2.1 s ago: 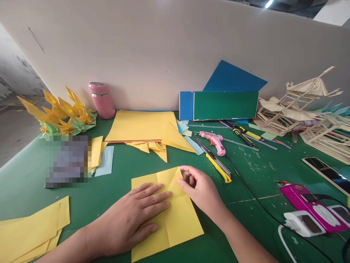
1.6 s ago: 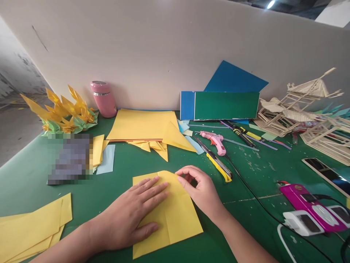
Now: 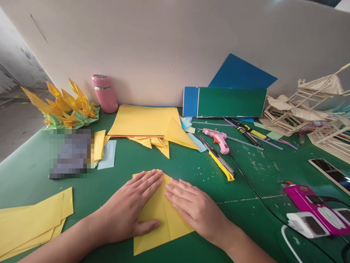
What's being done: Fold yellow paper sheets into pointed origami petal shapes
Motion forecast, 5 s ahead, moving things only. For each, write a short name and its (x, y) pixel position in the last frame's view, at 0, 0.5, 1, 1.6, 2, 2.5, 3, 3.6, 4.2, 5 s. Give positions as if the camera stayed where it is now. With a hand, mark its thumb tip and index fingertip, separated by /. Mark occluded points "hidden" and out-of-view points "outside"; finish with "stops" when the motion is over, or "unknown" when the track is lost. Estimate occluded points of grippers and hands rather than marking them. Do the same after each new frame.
left hand: (160, 222)/(166, 179) (159, 223)/(166, 182) (159, 206)/(163, 185) (157, 206)/(159, 190) (156, 205)/(162, 191) (156, 204)/(161, 193) (157, 205)/(162, 182) (156, 204)/(161, 183) (157, 205)/(167, 185) (156, 203)/(166, 187)
right hand: (175, 202)/(162, 194) (175, 203)/(161, 196) (175, 204)/(160, 198) (175, 202)/(168, 201) (175, 202)/(167, 200) (175, 202)/(167, 199) (175, 201)/(168, 202) (175, 201)/(167, 202) (175, 202)/(166, 200) (170, 193)/(164, 178)

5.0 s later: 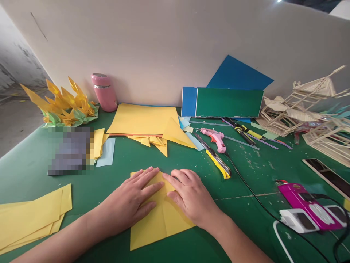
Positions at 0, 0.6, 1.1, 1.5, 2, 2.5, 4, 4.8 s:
left hand: (154, 200)/(164, 184) (155, 201)/(164, 184) (153, 199)/(164, 184) (155, 197)/(165, 183) (145, 202)/(165, 186) (143, 207)/(165, 183) (143, 207)/(163, 183) (153, 201)/(164, 179)
right hand: (167, 190)/(161, 176) (178, 185)/(175, 186) (157, 203)/(157, 175) (152, 203)/(155, 171) (177, 175)/(172, 175) (179, 177)/(169, 179) (175, 180)/(168, 183) (182, 181)/(168, 183)

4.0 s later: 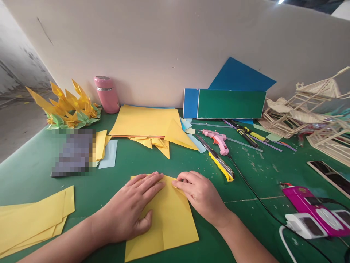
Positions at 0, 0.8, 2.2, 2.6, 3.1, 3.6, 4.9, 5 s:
creased square yellow paper sheet: (161, 215) (161, 215) (160, 215) (160, 215) (159, 215) (159, 212) (153, 209) (152, 207)
left hand: (145, 209)/(166, 185) (155, 204)/(167, 181) (157, 202)/(166, 177) (157, 203)/(164, 184) (154, 202)/(164, 186) (150, 200)/(163, 187) (146, 192)/(140, 164) (147, 192)/(136, 162)
right hand: (178, 182)/(171, 185) (185, 183)/(171, 185) (177, 184)/(170, 185) (169, 194)/(163, 191) (169, 189)/(158, 178) (166, 176)/(153, 170) (161, 188)/(155, 175) (161, 188)/(155, 175)

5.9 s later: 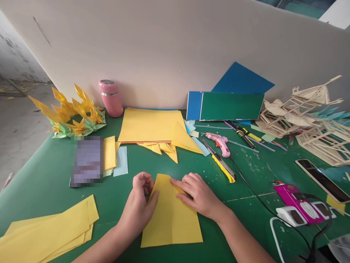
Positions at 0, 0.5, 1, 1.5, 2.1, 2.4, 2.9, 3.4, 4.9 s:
left hand: (153, 188)/(151, 178) (160, 195)/(165, 201) (161, 203)/(170, 199) (161, 203)/(175, 199) (159, 205)/(175, 200) (162, 205)/(175, 199) (161, 207)/(173, 200) stops
right hand: (176, 192)/(169, 180) (176, 192)/(170, 181) (176, 191)/(169, 184) (177, 191)/(172, 195) (176, 191)/(170, 195) (178, 185)/(163, 180) (175, 186)/(163, 178) stops

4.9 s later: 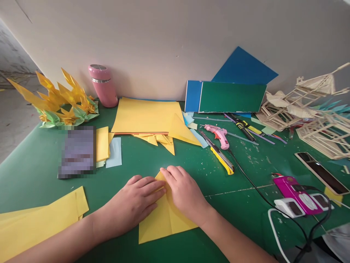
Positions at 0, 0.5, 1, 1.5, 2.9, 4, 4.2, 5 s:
left hand: (157, 199)/(166, 194) (136, 219)/(151, 213) (148, 184)/(150, 187) (146, 173)/(143, 168) (144, 181)/(153, 182) (145, 182)/(154, 183) (145, 182)/(154, 183) (142, 183)/(148, 183)
right hand: (172, 181)/(159, 170) (176, 182)/(159, 170) (172, 177)/(163, 177) (173, 182)/(154, 176) (171, 180)/(157, 170) stops

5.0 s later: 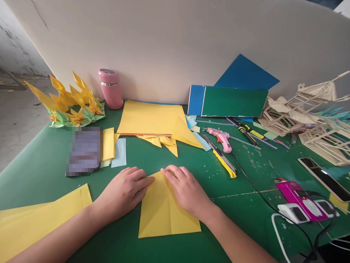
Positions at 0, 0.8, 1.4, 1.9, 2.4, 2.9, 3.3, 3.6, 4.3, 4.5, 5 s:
creased square yellow paper sheet: (169, 205) (169, 204) (168, 206) (168, 204) (168, 203) (174, 204) (183, 183) (180, 177) (159, 183) stops
left hand: (146, 182)/(152, 183) (149, 183)/(149, 180) (155, 188)/(158, 188) (154, 188)/(163, 185) (148, 188)/(164, 181) (158, 191)/(167, 188) (164, 199)/(165, 201) (164, 206)/(169, 206) (161, 217)/(169, 219) (162, 215)/(172, 215) (164, 207)/(171, 213)
right hand: (176, 183)/(161, 171) (174, 180)/(163, 169) (174, 181)/(161, 171) (173, 179)/(164, 177) (178, 178)/(166, 180) (184, 180)/(169, 180) (178, 182)/(162, 173) (167, 192)/(156, 179) (184, 185)/(177, 164) (183, 192)/(173, 194) (194, 172)/(185, 173)

